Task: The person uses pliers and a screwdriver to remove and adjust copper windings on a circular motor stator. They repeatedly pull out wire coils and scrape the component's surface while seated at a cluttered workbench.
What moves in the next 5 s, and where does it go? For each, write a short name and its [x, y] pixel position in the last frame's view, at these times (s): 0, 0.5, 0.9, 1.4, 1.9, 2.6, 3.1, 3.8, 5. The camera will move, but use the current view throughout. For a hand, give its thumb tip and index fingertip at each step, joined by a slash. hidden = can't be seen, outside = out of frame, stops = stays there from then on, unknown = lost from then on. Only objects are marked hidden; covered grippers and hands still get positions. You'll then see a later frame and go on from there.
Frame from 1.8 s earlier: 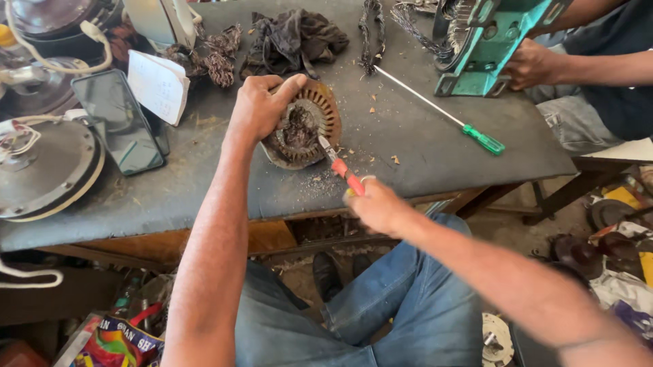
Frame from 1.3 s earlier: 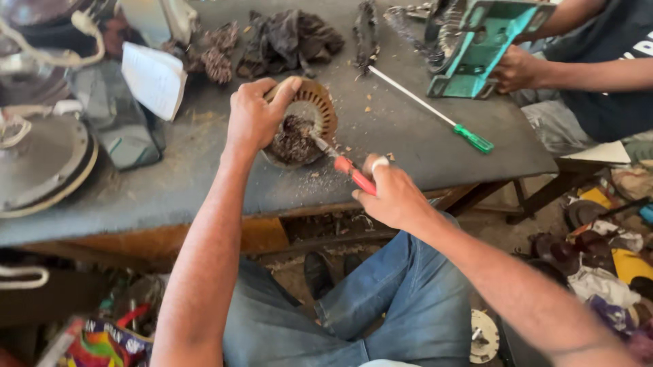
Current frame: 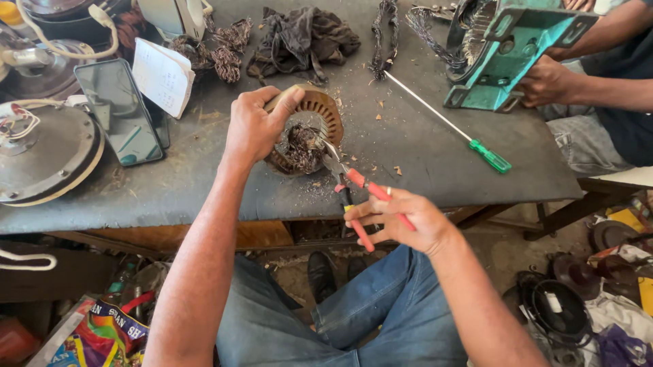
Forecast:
circular slotted motor stator: [302, 131] [301, 128] [305, 133] [307, 136] [304, 130] [298, 125] [343, 104] [320, 118] [351, 106]
red-handled pliers: [354, 190] [348, 191] [351, 192] [347, 193] [336, 197] [343, 179] [378, 161] [349, 169] [361, 149]
tangled bundle of dark copper windings: [303, 147] [303, 145] [303, 153] [306, 149] [302, 147] [298, 137] [342, 146] [312, 143] [342, 132]
left hand: [300, 93]/[288, 107] [289, 95]/[283, 114] [315, 138]/[289, 113] [304, 124]/[294, 109] [300, 118]/[290, 101] [291, 110]/[279, 96] [339, 94]/[330, 81] [313, 117]/[301, 99] [377, 75]/[355, 79]
right hand: [383, 203]/[356, 184] [378, 210]/[361, 205] [371, 216]/[354, 205] [372, 214]/[365, 213] [352, 223]/[355, 224] [344, 208]/[337, 204] [400, 189]/[404, 181] [354, 205]/[362, 198] [379, 177]/[385, 164]

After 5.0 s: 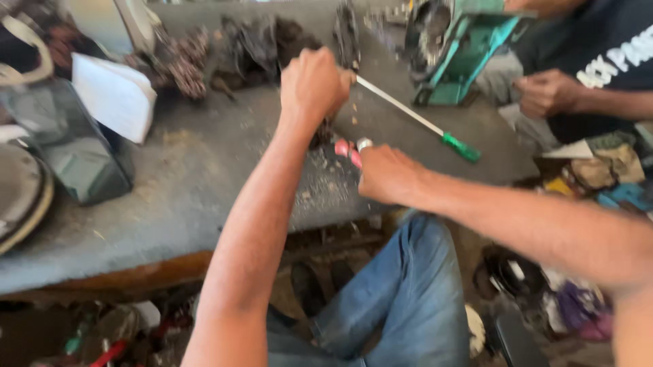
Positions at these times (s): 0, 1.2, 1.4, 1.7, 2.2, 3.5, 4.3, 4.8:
circular slotted motor stator: [329, 107] [313, 109] [311, 114] [306, 110] [303, 115] [314, 108] stops
red-handled pliers: [345, 150] [308, 132] [314, 140] [331, 145] [314, 152] [412, 134] [411, 139] [408, 127]
tangled bundle of dark copper windings: [323, 135] [283, 131] [288, 135] [288, 135] [281, 141] [249, 72] [237, 52] [239, 44]
left hand: [354, 73]/[330, 78] [312, 87]/[294, 82] [310, 86]/[290, 80] [309, 85]/[290, 81] [308, 89]/[293, 85] [274, 77]/[265, 75] [236, 56]/[209, 40] [237, 43]/[208, 27]
right hand: [367, 176]/[371, 162] [323, 161]/[319, 149] [329, 162]/[329, 145] [342, 136]/[341, 144] [333, 179]/[331, 164] [420, 149]/[428, 149] [420, 162]/[428, 161] [409, 146]/[420, 144]

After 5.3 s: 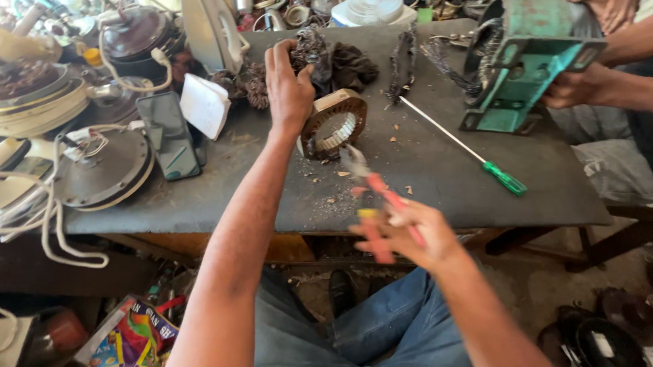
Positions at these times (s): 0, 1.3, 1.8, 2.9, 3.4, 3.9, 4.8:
circular slotted motor stator: [334, 125] [334, 125] [334, 125] [334, 125] [311, 125] [311, 126] [315, 129]
red-handled pliers: [372, 194] [345, 149] [388, 168] [430, 163] [430, 157] [430, 157] [425, 162]
tangled bundle of dark copper windings: [309, 49] [298, 42] [296, 41] hidden hidden hidden [260, 65]
left hand: [310, 67]/[295, 42] [298, 63]/[286, 38] [293, 52]/[279, 26] unknown
right hand: [401, 217]/[372, 190] [342, 167]/[340, 154] [391, 204]/[403, 191] [422, 179]/[434, 180] [384, 196]/[371, 191] [298, 250]/[295, 246] [404, 194]/[411, 175]

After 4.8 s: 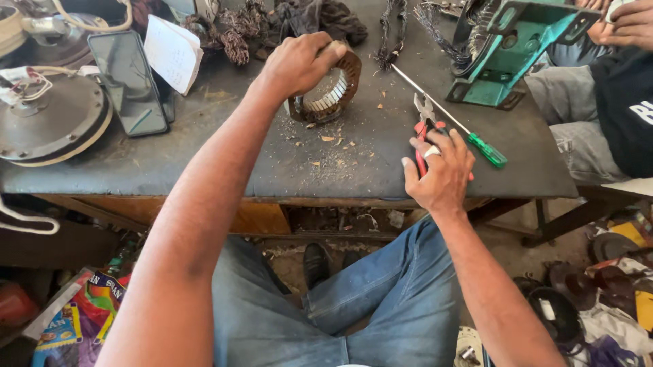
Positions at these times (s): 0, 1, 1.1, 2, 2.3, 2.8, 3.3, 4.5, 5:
circular slotted motor stator: [322, 85] [338, 103] [338, 103] [338, 103] [338, 103] [329, 96] [321, 109] [307, 101] [306, 100]
red-handled pliers: [430, 128] [444, 128] [445, 124] hidden hidden [435, 123] stops
long green-handled screwdriver: [448, 115] [448, 115] [448, 115] [448, 115] [448, 115] [448, 115] [448, 115] [407, 216] [391, 213]
left hand: [344, 48]/[332, 47] [330, 130]/[332, 93] [324, 144]/[330, 107] [290, 140]/[289, 135] [296, 139]/[267, 92] [359, 47]/[332, 55] [353, 60]/[333, 77] [334, 69]/[313, 75] [332, 70]/[326, 75]
right hand: [406, 160]/[414, 140] [426, 150]/[433, 137] [432, 146]/[436, 136] [423, 132]/[420, 121] [364, 143]/[368, 126] [366, 128]/[365, 120] [424, 152]/[438, 137] [425, 270]/[425, 243] [399, 256]/[402, 236]

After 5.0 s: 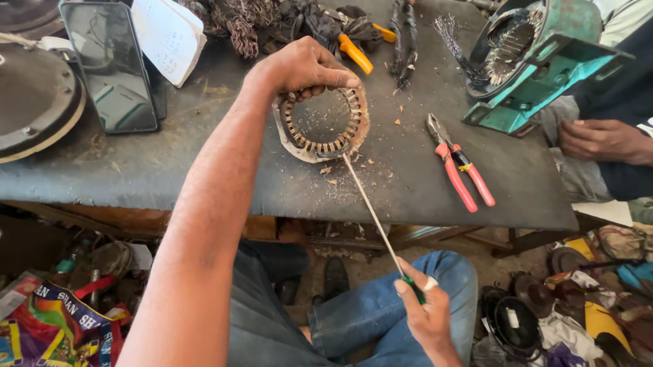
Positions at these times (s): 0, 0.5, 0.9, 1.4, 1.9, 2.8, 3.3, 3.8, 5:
circular slotted motor stator: [320, 114] [342, 132] [356, 144] [351, 146] [341, 139] [355, 164] [361, 178] [333, 191] [337, 127]
long green-handled screwdriver: [385, 232] [367, 223] [362, 232] [360, 242] [364, 239] [352, 258] [379, 258] [409, 205] [364, 245]
left hand: [355, 86]/[342, 86] [383, 116]/[363, 93] [396, 137]/[364, 107] [390, 127]/[357, 106] [379, 117]/[349, 91] [379, 122]/[358, 108] [395, 137]/[353, 124] [370, 114]/[351, 117] [379, 73]/[334, 94]
right hand: [397, 284]/[400, 262] [372, 274]/[363, 261] [367, 283]/[355, 283] [365, 290]/[355, 284] [373, 284]/[366, 278] [352, 308]/[340, 311] [374, 313]/[360, 308] [353, 260]/[356, 254] [373, 307]/[361, 290]

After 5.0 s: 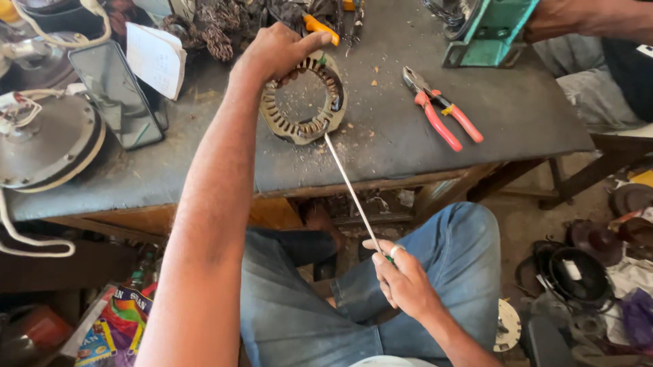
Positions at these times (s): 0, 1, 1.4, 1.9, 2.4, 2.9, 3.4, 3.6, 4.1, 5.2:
circular slotted motor stator: [302, 97] [307, 110] [318, 115] [348, 120] [312, 105] [304, 108] [335, 107] [354, 112] [309, 111] [338, 95]
long green-handled screwdriver: [357, 202] [359, 196] [359, 209] [355, 201] [345, 203] [344, 192] [350, 213] [351, 227] [409, 215] [387, 59]
left hand: [327, 36]/[297, 68] [337, 75]/[312, 85] [348, 84]/[310, 82] [382, 118]/[346, 102] [343, 58]/[306, 70] [327, 56]/[292, 79] [349, 66]/[309, 81] [380, 86]/[345, 92] [338, 64]/[304, 65] [353, 88]/[317, 91]
right hand: [377, 258]/[366, 246] [385, 234]/[383, 257] [371, 241]/[366, 263] [368, 236]/[361, 258] [366, 243]/[364, 266] [360, 232]/[363, 257] [352, 244]/[350, 273] [347, 247]/[342, 278] [417, 274]/[423, 258] [325, 183]/[324, 167]

